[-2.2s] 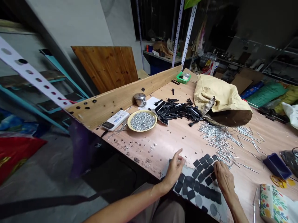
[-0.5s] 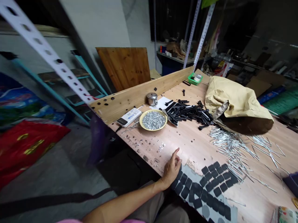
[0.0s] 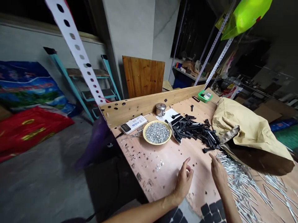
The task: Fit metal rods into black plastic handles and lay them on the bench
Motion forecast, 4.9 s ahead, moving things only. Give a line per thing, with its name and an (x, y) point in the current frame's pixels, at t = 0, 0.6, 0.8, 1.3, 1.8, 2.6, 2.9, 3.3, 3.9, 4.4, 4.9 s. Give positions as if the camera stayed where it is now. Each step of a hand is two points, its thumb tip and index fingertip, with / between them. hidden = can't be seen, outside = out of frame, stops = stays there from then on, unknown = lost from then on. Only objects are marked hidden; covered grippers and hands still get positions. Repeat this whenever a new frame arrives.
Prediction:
bunch of black plastic handles: hidden (195, 156) (197, 159) (208, 176) (200, 166) (196, 163) (199, 163) (198, 163) (206, 178) (210, 190) (214, 204)
thin metal rod: hidden hidden hidden hidden hidden hidden hidden hidden hidden (241, 213) (240, 222)
left hand: (192, 171)/(190, 159) (195, 161)/(197, 155) unknown
right hand: (214, 161)/(209, 156) (205, 150)/(206, 147) (208, 144)/(211, 145) (209, 165)/(203, 172) (211, 137)/(211, 136) (220, 154)/(222, 158) (199, 175)/(200, 170) (203, 182)/(202, 173) (233, 198)/(229, 194) (243, 215)/(239, 216) outside/(258, 209)

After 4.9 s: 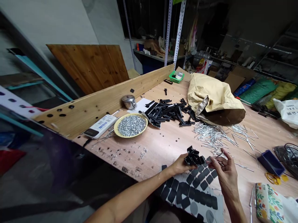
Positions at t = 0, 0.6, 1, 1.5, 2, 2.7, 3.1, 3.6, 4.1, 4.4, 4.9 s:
bunch of black plastic handles: (194, 158) (192, 160) (193, 165) (200, 169) (197, 161) (201, 163) (203, 164) (197, 157) (202, 164) (201, 164) (200, 161)
thin metal rod: (217, 190) (219, 189) (218, 169) hidden hidden hidden hidden hidden hidden hidden hidden
thin metal rod: (251, 196) (251, 196) (251, 196) (251, 196) (252, 203) (211, 163) (213, 163) hidden hidden hidden hidden
thin metal rod: hidden hidden hidden hidden hidden hidden hidden (239, 165) (210, 154) (209, 157) hidden
left hand: (199, 169)/(198, 161) (197, 169)/(196, 164) (196, 175)/(197, 166) (197, 171)/(199, 169) (200, 172)/(198, 165) (203, 179)/(205, 168) (204, 179)/(205, 170) (201, 171)/(200, 166) (202, 178)/(203, 167) (200, 174)/(201, 166) (202, 170)/(202, 159)
right hand: (215, 158)/(222, 148) (227, 183)/(222, 183) (223, 177)/(221, 174) (213, 171)/(206, 169) (255, 216)/(251, 221) (215, 167)/(212, 169) (220, 161)/(216, 157) (238, 168)/(236, 168) (218, 155)/(223, 151) (208, 156)/(208, 153) (246, 186)/(251, 187)

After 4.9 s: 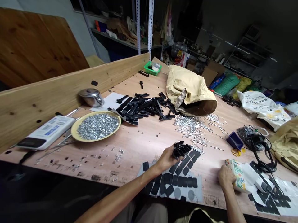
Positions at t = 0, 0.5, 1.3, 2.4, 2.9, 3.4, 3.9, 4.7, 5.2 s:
bunch of black plastic handles: (181, 150) (177, 147) (178, 147) (180, 148) (180, 134) (169, 134) (172, 133) (160, 133) (158, 135)
thin metal rod: hidden (220, 161) (184, 146) hidden hidden hidden hidden hidden hidden
left hand: (183, 157)/(183, 148) (178, 156)/(178, 146) (181, 158)/(180, 149) (186, 155)/(184, 154) (179, 133)/(176, 130) (172, 131)/(172, 131) (173, 133)/(173, 129) (164, 128)/(164, 131) (159, 135)/(155, 133)
right hand: (219, 162)/(222, 162) (217, 160)/(216, 165) (187, 143)/(187, 144) (185, 149)/(180, 149) (176, 134)/(174, 132) (170, 130)/(173, 123) (170, 130)/(172, 126) (167, 137)/(166, 139) (177, 161)/(172, 159)

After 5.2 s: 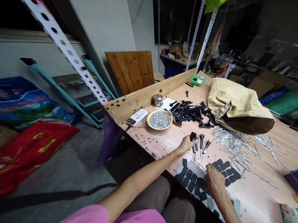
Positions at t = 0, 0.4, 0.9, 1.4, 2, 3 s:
black plastic handle: (193, 136) (199, 151) (201, 151) (193, 144) (180, 129) (198, 150)
thin metal rod: (203, 167) (228, 152) (205, 148) hidden hidden hidden
left hand: (200, 142)/(196, 139) (203, 154)/(203, 151) (203, 156)/(207, 153) (200, 146)/(197, 148) (187, 130)/(185, 134) (205, 154)/(203, 153)
right hand: (212, 174)/(206, 170) (221, 152)/(231, 143) (208, 148)/(209, 145) (209, 148)/(210, 144) (177, 156)/(174, 158) (235, 171)/(234, 174)

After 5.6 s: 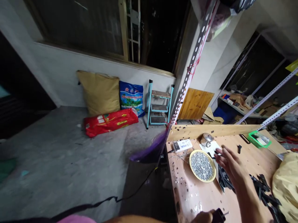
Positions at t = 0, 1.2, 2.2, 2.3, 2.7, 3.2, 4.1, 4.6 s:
right hand: (222, 149)/(222, 148) outside outside outside outside outside outside outside

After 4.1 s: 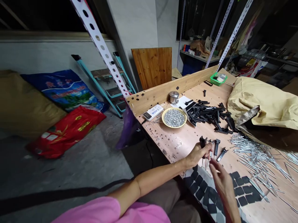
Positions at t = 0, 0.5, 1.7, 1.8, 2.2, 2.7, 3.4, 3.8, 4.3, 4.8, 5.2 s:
black plastic handle: (203, 142) (180, 153) hidden hidden hidden hidden hidden hidden hidden hidden hidden
left hand: (214, 144)/(211, 152) (199, 173)/(200, 169) (190, 150)/(194, 152) (194, 153)/(198, 156) (202, 162)/(205, 162) (203, 166)/(205, 164) (204, 169)/(207, 167) (206, 176)/(209, 175) (208, 183)/(211, 182) (209, 185)/(208, 188) (211, 182)/(216, 183)
right hand: (211, 162)/(210, 159) (205, 175)/(204, 171) (195, 148)/(203, 148) (198, 153)/(206, 152) (206, 161)/(214, 161) (206, 168)/(204, 164) (207, 172)/(204, 166) (209, 175)/(207, 176) (210, 184)/(210, 185) (213, 187)/(210, 186) (219, 186)/(216, 186)

